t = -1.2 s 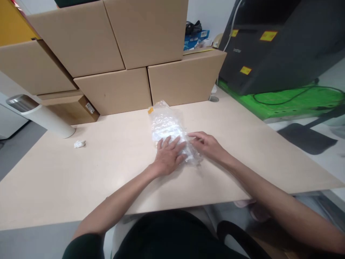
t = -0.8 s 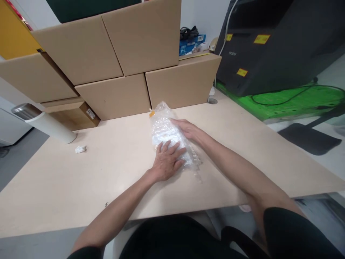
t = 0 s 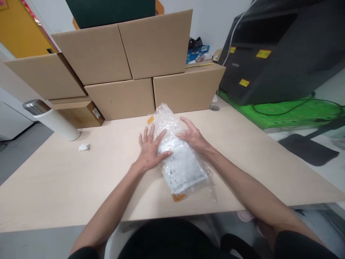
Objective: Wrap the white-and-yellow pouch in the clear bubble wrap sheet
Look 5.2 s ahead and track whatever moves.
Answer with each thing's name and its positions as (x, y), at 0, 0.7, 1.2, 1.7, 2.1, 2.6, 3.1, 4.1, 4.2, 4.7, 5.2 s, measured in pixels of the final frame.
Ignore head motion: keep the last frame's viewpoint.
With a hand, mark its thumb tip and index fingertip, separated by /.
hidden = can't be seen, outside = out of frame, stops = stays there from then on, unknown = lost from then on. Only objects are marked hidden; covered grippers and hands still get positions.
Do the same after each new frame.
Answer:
white-and-yellow pouch: (181, 162) (166, 157) (159, 147) (156, 147) (157, 147) (158, 148) (156, 146) (159, 145) (158, 144) (134, 134) (156, 143)
clear bubble wrap sheet: (178, 155) (168, 160) (160, 149) (158, 150) (158, 150) (159, 150) (158, 148) (162, 149) (162, 148) (147, 130) (166, 138)
left hand: (173, 154)/(166, 133) (154, 149)/(147, 136) (152, 142)/(143, 134) (160, 160)/(149, 135) (157, 167)/(149, 136) (154, 168)/(149, 136) (154, 168)/(148, 137) (157, 160)/(158, 145) (153, 156)/(158, 145) (125, 134)/(134, 132) (148, 149)/(152, 140)
right hand: (176, 134)/(180, 118) (162, 141)/(164, 125) (160, 133)/(162, 126) (156, 146)/(155, 134) (158, 159)/(159, 136) unknown

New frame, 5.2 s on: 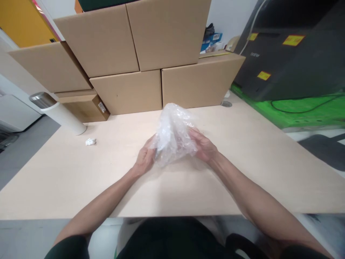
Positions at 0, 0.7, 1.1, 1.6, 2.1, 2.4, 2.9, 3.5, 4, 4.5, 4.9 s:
white-and-yellow pouch: (163, 140) (140, 140) (140, 142) (107, 159) (121, 159) (122, 159) (126, 161) (125, 160) (140, 154) (151, 150) (153, 153)
clear bubble wrap sheet: (174, 135) (165, 135) (166, 136) (155, 145) (156, 145) (163, 147) (163, 148) (164, 147) (163, 143) (170, 139) (170, 140)
left hand: (155, 146)/(159, 136) (132, 147)/(119, 129) (127, 157)/(124, 148) (104, 177)/(97, 174) (100, 176)/(97, 171) (109, 177)/(109, 171) (112, 178)/(112, 173) (112, 170)/(112, 168) (132, 159)/(141, 156) (167, 164)/(165, 159) (137, 149)/(133, 142)
right hand: (186, 129)/(181, 124) (187, 136)/(186, 122) (192, 135)/(189, 127) (196, 137)/(193, 131) (163, 150)/(162, 145) (134, 161)/(135, 153) (133, 166)/(139, 162) (126, 170)/(126, 161) (142, 147)/(133, 152) (160, 148)/(158, 148) (155, 143)/(156, 153)

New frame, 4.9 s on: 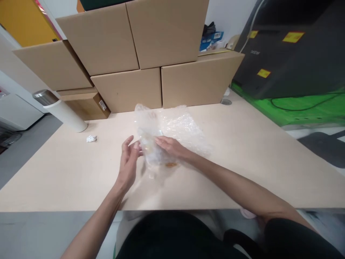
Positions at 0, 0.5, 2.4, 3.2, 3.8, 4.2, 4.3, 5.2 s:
white-and-yellow pouch: (153, 149) (183, 131) (169, 145) (167, 142) (167, 141) (167, 142) (167, 142) (170, 143)
clear bubble wrap sheet: (170, 137) (182, 128) (171, 148) stops
left hand: (137, 144)/(133, 138) (194, 145)/(196, 134) unknown
right hand: (155, 139)/(156, 149) (195, 134)/(192, 130) (171, 143)/(168, 130) (167, 151)/(168, 133) (169, 147)/(168, 129) (174, 144)/(170, 130) (174, 144)/(170, 130) (181, 162)/(175, 132)

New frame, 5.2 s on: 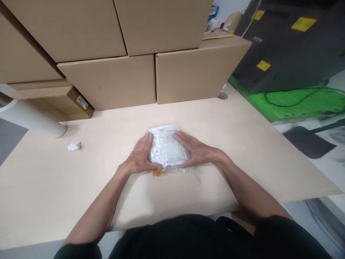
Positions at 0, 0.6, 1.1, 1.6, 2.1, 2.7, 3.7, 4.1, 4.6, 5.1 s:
white-and-yellow pouch: (167, 147) (167, 147) (158, 141) (170, 141) (168, 142) (153, 149) (141, 161) (123, 164) (119, 164) (117, 164)
clear bubble wrap sheet: (169, 150) (171, 150) (170, 145) (178, 148) (178, 153) (175, 140) (160, 145) (161, 145) (157, 147) (161, 145)
left hand: (160, 168)/(152, 134) (174, 174)/(168, 142) (148, 144)/(153, 133) (158, 151)/(158, 136) (153, 153)/(151, 135) (137, 168)/(136, 157) (119, 171)/(118, 173) (101, 176)/(103, 182) (100, 179)/(102, 186) (100, 178)/(97, 182)
right hand: (181, 168)/(172, 134) (185, 137)/(183, 134) (187, 134)/(185, 127) (192, 135)/(190, 125) (183, 142)/(183, 127) (192, 136)/(193, 121) (192, 138)/(192, 128) (194, 138)/(195, 128) (187, 135)/(187, 121) (119, 195)/(115, 174)

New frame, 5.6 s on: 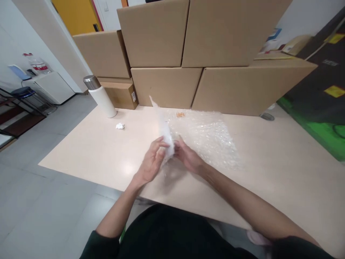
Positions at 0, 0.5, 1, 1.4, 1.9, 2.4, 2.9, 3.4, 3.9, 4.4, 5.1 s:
white-and-yellow pouch: (168, 141) (176, 142) (184, 139) (210, 136) (211, 139) (216, 164) (194, 145) stops
clear bubble wrap sheet: (194, 138) (198, 137) (202, 135) (213, 132) (214, 134) (220, 167) (196, 149) stops
left hand: (164, 150)/(169, 147) (187, 163)/(186, 154) (184, 144)/(171, 130) (228, 156)/(225, 141) (230, 166)/(226, 154) (190, 127)/(204, 137) (189, 140)/(176, 129) (189, 148)/(181, 128) (189, 156)/(181, 129) (188, 164)/(186, 132) (187, 158)/(186, 133)
right hand: (178, 137)/(162, 141) (185, 145)/(184, 145) (189, 138)/(182, 140) (226, 144)/(218, 141) (217, 128)/(220, 130) (235, 139)/(226, 135) (201, 126)/(204, 127) (198, 154)/(199, 129) (198, 157)/(199, 130) (196, 162)/(198, 131) (194, 159)/(198, 132)

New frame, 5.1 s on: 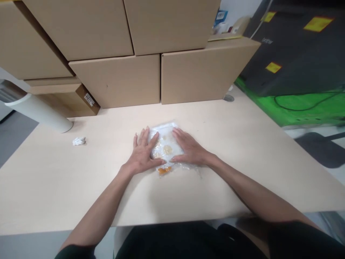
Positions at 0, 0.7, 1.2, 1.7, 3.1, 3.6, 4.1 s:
white-and-yellow pouch: (166, 145) (169, 143) (170, 144) (139, 151) (135, 166) (118, 161) (117, 162)
clear bubble wrap sheet: (169, 149) (172, 145) (179, 149) (165, 147) (166, 157) (165, 157) (159, 148)
left hand: (164, 161)/(159, 134) (175, 167)/(173, 143) (157, 148)/(160, 137) (128, 160)/(104, 149) (114, 171)/(115, 180) (96, 169)/(97, 173) (95, 170)/(92, 170)
right hand: (170, 161)/(170, 130) (188, 137)/(187, 130) (192, 138)/(189, 132) (206, 128)/(208, 124) unknown

